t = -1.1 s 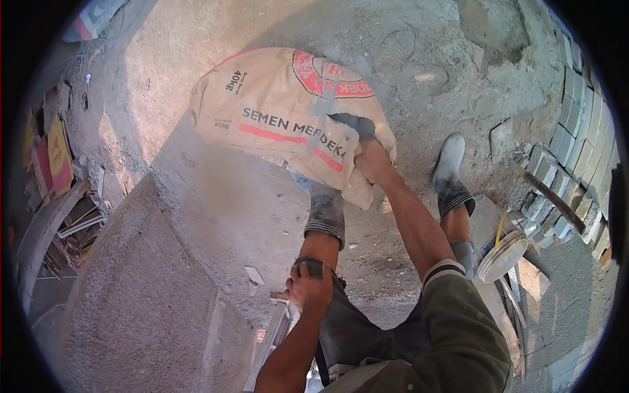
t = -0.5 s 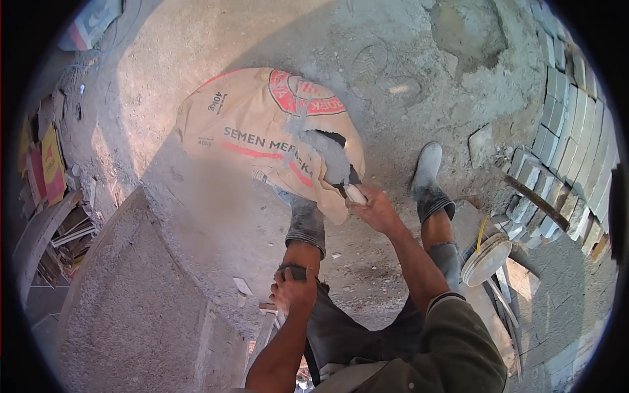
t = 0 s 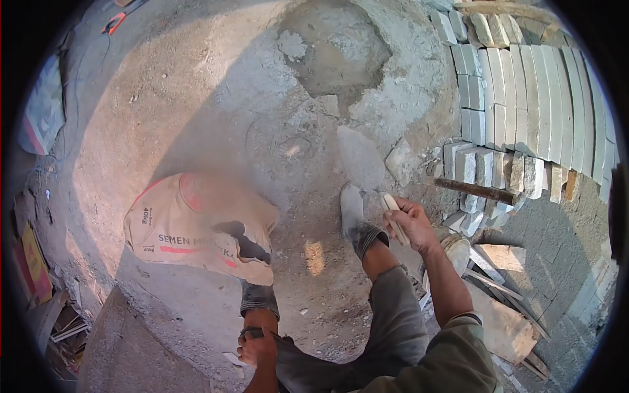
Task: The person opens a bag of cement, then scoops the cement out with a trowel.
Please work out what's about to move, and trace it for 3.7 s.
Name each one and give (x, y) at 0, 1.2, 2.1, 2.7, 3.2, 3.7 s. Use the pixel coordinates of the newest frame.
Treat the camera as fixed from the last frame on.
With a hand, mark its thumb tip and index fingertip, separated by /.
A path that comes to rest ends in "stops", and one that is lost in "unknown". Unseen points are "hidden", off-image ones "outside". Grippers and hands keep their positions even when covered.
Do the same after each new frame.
metal trowel with wooden handle: (370, 177) (246, 227) (247, 225) (249, 242) (277, 242) (423, 71)
left hand: (264, 327)/(248, 336) (261, 337)/(246, 342) (255, 340)/(241, 343) (258, 334)/(243, 339) (266, 329)/(249, 337) (273, 320)/(254, 329)
right hand: (389, 212)/(382, 206) (259, 252)/(262, 240) (246, 247)/(244, 237) (266, 266)/(265, 255) (304, 271)/(301, 258) (413, 104)/(421, 103)

